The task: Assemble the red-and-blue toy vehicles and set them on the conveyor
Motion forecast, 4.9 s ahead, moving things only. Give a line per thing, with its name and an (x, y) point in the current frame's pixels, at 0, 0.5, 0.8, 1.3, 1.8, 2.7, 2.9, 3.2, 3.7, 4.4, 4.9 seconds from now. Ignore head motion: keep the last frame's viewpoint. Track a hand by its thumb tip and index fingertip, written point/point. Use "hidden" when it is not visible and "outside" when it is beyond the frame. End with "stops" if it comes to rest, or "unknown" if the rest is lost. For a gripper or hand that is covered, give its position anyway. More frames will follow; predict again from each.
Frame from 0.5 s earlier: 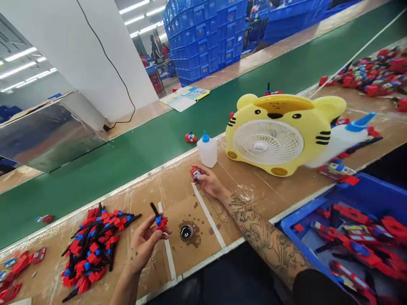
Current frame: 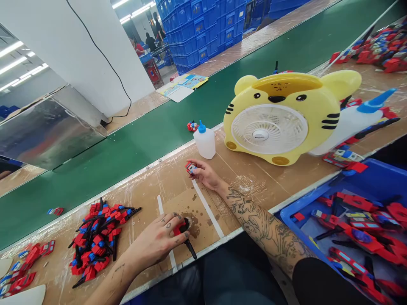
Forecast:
red toy vehicle body: (191, 168) (182, 177) (175, 190) (175, 190) (172, 181) (156, 149) (174, 136) stops
red-blue toy part with black barrel: (183, 231) (165, 217) (152, 195) (165, 190) (168, 173) (157, 145) (178, 133) stops
assembled red-and-blue toy vehicle: (345, 159) (345, 159) (345, 159) (345, 159) (345, 159) (345, 159) (345, 159) (345, 159) (343, 162) (283, 211) (264, 216)
left hand: (174, 236)/(191, 234) (167, 224)/(171, 211) (159, 200)/(156, 187) (170, 195)/(168, 183) (183, 180)/(174, 167) (163, 149)/(154, 144) (162, 154)/(150, 149) (166, 183)/(163, 175) (167, 187)/(168, 182) stops
right hand: (192, 171)/(187, 161) (186, 186)/(183, 172) (183, 201)/(175, 185) (183, 198)/(174, 185) (177, 189)/(173, 175) (178, 182)/(182, 176) (206, 179)/(206, 171) (250, 174)/(249, 166) (336, 166)/(344, 149) (289, 233)/(263, 196) (270, 239)/(248, 205)

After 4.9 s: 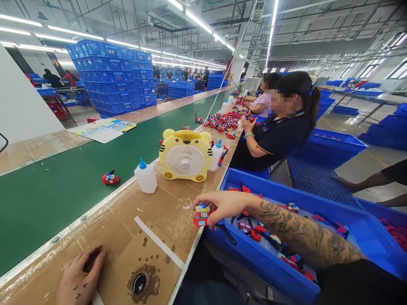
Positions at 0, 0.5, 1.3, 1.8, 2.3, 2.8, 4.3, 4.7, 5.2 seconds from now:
assembled red-and-blue toy vehicle: (203, 216) (191, 199) hidden hidden (187, 199) stops
red toy vehicle body: hidden hidden hidden outside hidden (101, 296) (135, 271) (109, 285) (98, 227)
red-blue toy part with black barrel: hidden hidden outside outside outside outside (114, 287) (85, 296) (80, 227)
left hand: (102, 253)/(101, 249) (103, 253)/(103, 248) outside outside outside outside (121, 298)/(114, 274) (118, 285)/(84, 280) (93, 239)/(63, 231)
right hand: (210, 227)/(193, 213) (193, 206)/(188, 199) (142, 220)/(139, 216) outside (40, 283)/(30, 266) (137, 253)/(125, 238) (135, 291)/(133, 255) (115, 298)/(107, 278) (153, 241)/(155, 224)

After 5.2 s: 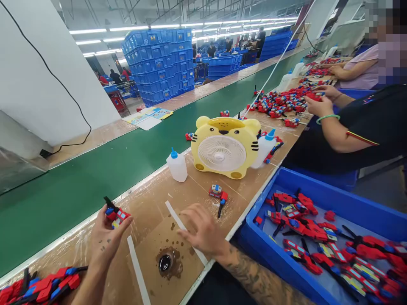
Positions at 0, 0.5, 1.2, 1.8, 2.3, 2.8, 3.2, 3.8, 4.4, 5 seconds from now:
assembled red-and-blue toy vehicle: (218, 195) (218, 193) (268, 176) (260, 173) (250, 174) hidden hidden hidden hidden hidden
red toy vehicle body: (120, 218) (129, 173) stops
red-blue toy part with black barrel: (111, 211) (130, 169) (139, 168) stops
left hand: (132, 213)/(114, 201) (135, 175)/(126, 167) (134, 186)/(125, 180) (125, 219)/(121, 209) (134, 230)/(132, 217) (134, 244)/(138, 240) (103, 299)/(104, 282) outside outside outside
right hand: (178, 232)/(180, 216) (220, 197)/(220, 182) (265, 180)/(263, 173) (260, 175)/(261, 171) (262, 177)/(259, 170) unknown

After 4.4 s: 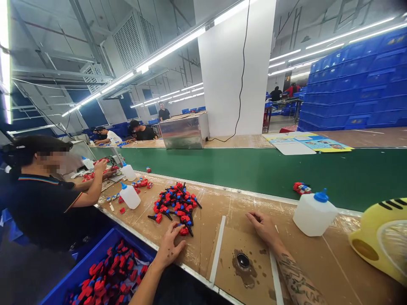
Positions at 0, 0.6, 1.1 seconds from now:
red-blue toy part with black barrel: (184, 230) (189, 235) (193, 232)
left hand: (183, 239)/(185, 227) (191, 239)/(192, 229) (196, 239)/(197, 228)

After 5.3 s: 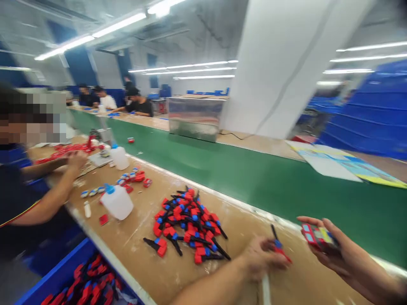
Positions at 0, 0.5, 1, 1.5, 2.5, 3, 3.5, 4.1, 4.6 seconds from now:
red toy vehicle body: (317, 236) outside outside outside outside outside outside outside outside
red-blue toy part with black barrel: (279, 248) outside outside outside outside outside outside (354, 293) outside
left hand: (291, 262)/(284, 247) outside outside outside outside/(337, 293) outside/(352, 301) outside/(367, 299) outside/(341, 279) outside/(358, 297)
right hand: (314, 221)/(297, 219) outside outside outside outside outside outside outside outside

